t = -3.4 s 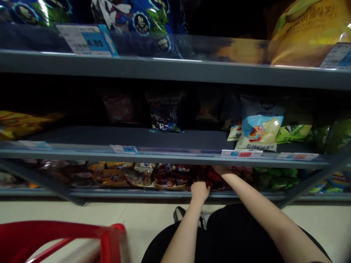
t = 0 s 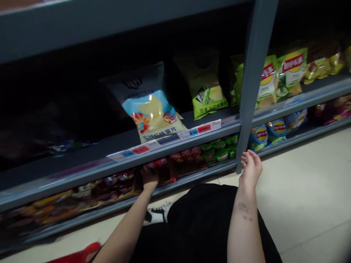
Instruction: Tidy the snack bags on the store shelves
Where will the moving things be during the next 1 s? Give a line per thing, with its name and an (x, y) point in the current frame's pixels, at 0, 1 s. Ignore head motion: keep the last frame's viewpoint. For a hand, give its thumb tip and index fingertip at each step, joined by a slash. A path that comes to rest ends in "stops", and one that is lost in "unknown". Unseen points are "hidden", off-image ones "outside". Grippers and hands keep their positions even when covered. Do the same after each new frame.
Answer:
right hand: (247, 153)/(248, 151) (229, 157)/(230, 157)

